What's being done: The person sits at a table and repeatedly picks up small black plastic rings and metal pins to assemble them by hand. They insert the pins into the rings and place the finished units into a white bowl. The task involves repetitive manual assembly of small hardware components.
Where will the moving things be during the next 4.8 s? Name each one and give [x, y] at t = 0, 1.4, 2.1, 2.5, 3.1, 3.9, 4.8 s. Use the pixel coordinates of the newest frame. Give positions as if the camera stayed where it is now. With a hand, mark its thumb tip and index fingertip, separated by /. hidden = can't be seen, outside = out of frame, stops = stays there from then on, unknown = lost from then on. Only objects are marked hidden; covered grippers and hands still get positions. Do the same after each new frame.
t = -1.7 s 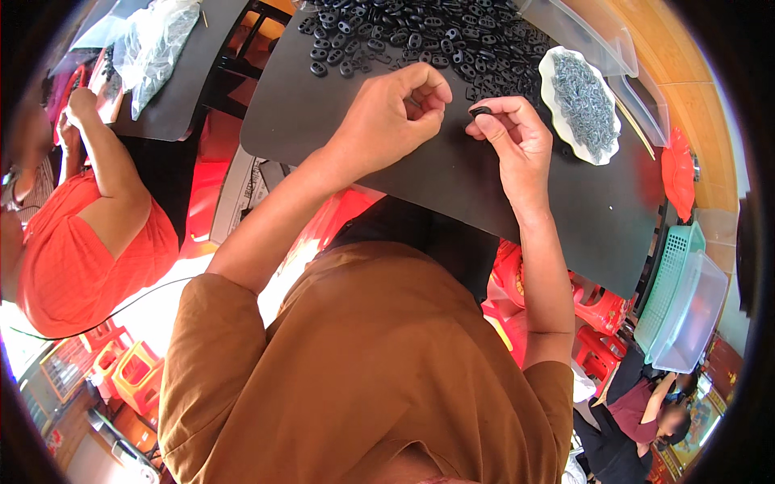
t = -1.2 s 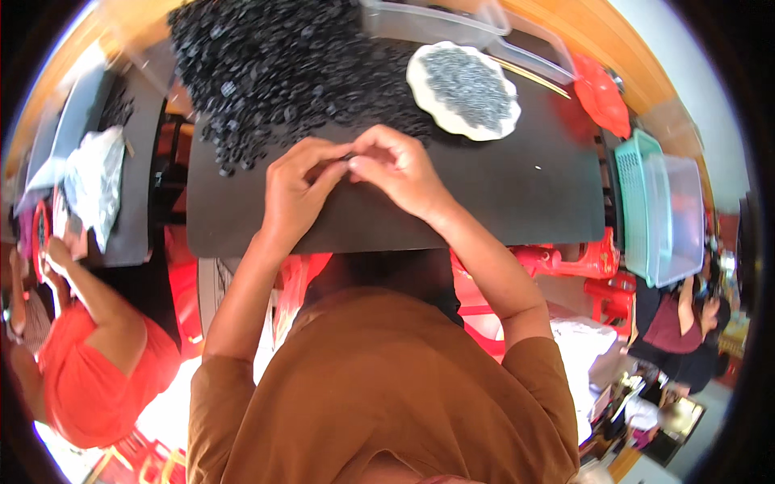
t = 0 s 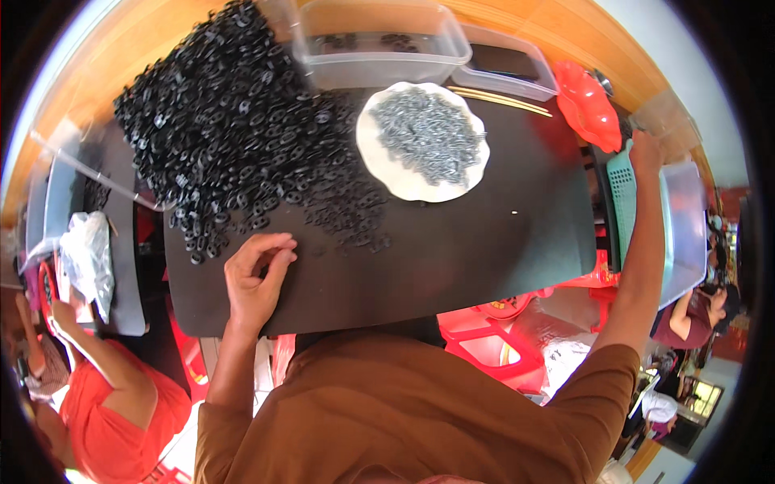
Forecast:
small metal spring pins: hidden hidden hidden [421, 141] [422, 150] [438, 138] hidden
left hand: [284, 251]/[286, 238] [330, 235]/[327, 229] [318, 206]/[321, 211] [324, 219]/[323, 208] [318, 223]/[319, 200] [316, 218]/[318, 204] [322, 222]/[325, 211]
right hand: [636, 136]/[637, 138] [426, 157]/[424, 146] [421, 148]/[422, 146] [426, 145]/[423, 138] [431, 149]/[426, 145] [444, 138]/[442, 132] [325, 212]/[323, 208]

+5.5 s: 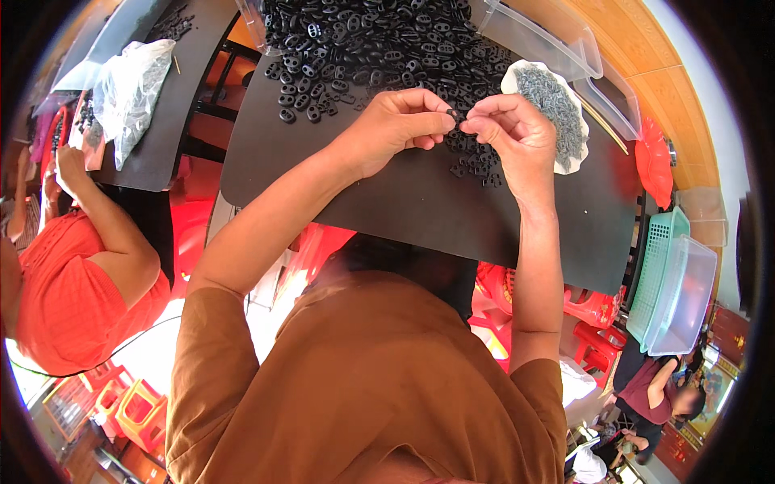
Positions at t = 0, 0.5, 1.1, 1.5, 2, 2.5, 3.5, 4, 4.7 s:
small black plastic insert: [455, 116] [454, 114] [452, 113] [458, 109] [454, 114] [455, 127] [442, 141] [442, 141] [435, 143]
left hand: [448, 122]/[448, 121] [452, 123]/[449, 121] [450, 124]/[447, 124] [450, 116]/[449, 117] [448, 119]/[448, 120] [443, 128]/[443, 123] [373, 95]/[374, 84] [383, 80]/[377, 68] [376, 135]/[374, 121]
right hand: [474, 118]/[475, 110] [471, 115]/[476, 107] [465, 112]/[469, 111] [469, 113]/[469, 104] [459, 119]/[462, 121] [464, 126]/[464, 126] [443, 148]/[443, 137] stops

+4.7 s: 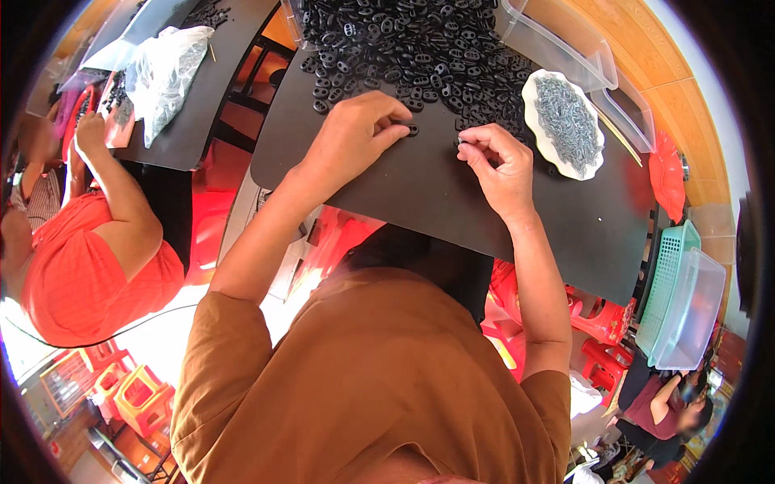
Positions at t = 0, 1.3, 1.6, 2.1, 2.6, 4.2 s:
black oval plastic ring shell: [411, 129] [444, 129] [447, 134] [449, 136] [441, 126] [445, 134]
left hand: [403, 132]/[402, 119] [437, 140]/[449, 117] [442, 143]/[452, 124] [441, 140]/[443, 130] [434, 129]/[437, 117] [435, 139]/[438, 127]
right hand: [463, 146]/[461, 136] [455, 149]/[455, 138] [456, 149]/[457, 139] [451, 153]/[450, 145] [450, 146]/[456, 137] [448, 146]/[459, 139]

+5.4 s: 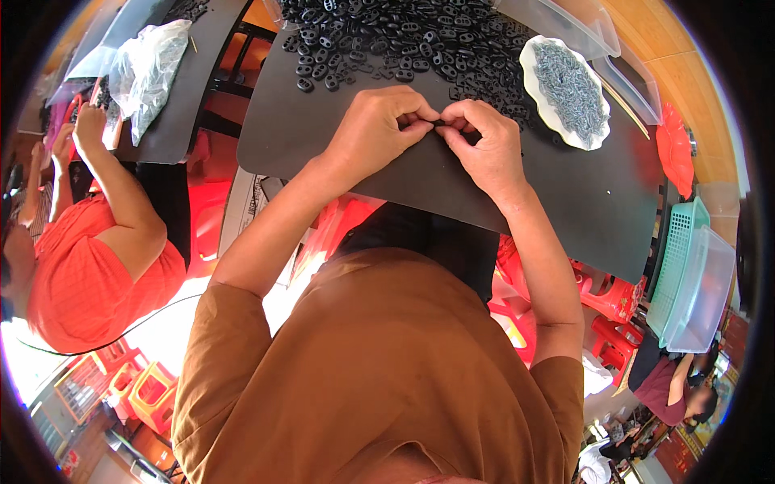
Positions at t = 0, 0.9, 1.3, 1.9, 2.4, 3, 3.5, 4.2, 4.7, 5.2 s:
black oval plastic ring shell: [438, 122] [434, 120] [435, 121] [434, 123] [493, 65] hidden hidden hidden hidden hidden
left hand: [424, 123]/[432, 114] [422, 122]/[428, 112] [422, 121]/[428, 112] [423, 123]/[427, 116] [420, 108]/[424, 100] [427, 125]/[435, 116] [447, 165]/[458, 157] [501, 63]/[501, 60] [547, 91]/[546, 88] [559, 81]/[550, 80]
right hand: [446, 126]/[448, 116] [444, 124]/[444, 116] [445, 124]/[444, 121] [446, 124]/[445, 123] [498, 77]/[496, 60] [517, 57]/[516, 50] [484, 110]/[489, 100] [493, 122]/[499, 119] [484, 121]/[491, 115] [481, 124]/[486, 123]

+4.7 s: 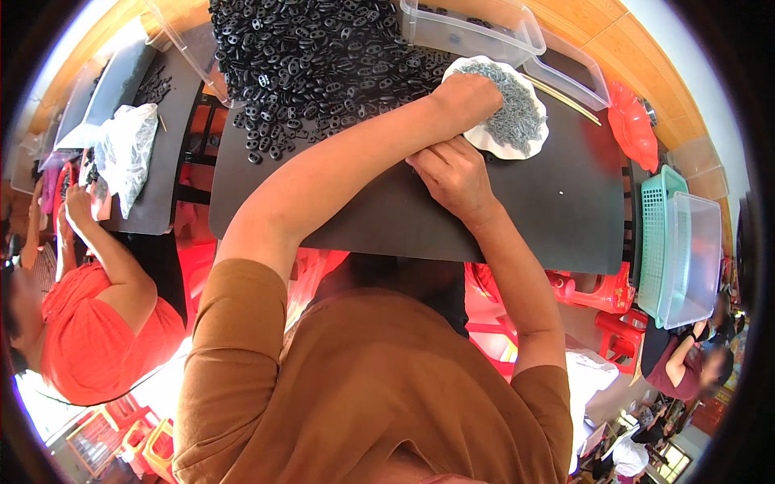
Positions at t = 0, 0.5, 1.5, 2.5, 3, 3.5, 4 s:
small metal spring pins: hidden hidden [478, 117] [487, 118] [387, 130] [381, 133] [380, 127]
left hand: [481, 110]/[480, 107] [486, 98]/[479, 100] [470, 115]/[469, 113] [477, 114]/[483, 106] [380, 132]/[381, 128] [375, 132]/[375, 131] [375, 128]/[374, 126]
right hand: [414, 158]/[416, 152] [412, 162]/[415, 160] [486, 115]/[487, 113] [492, 115]/[489, 115] [416, 160]/[415, 151] [410, 166]/[405, 158] [390, 162]/[402, 152]

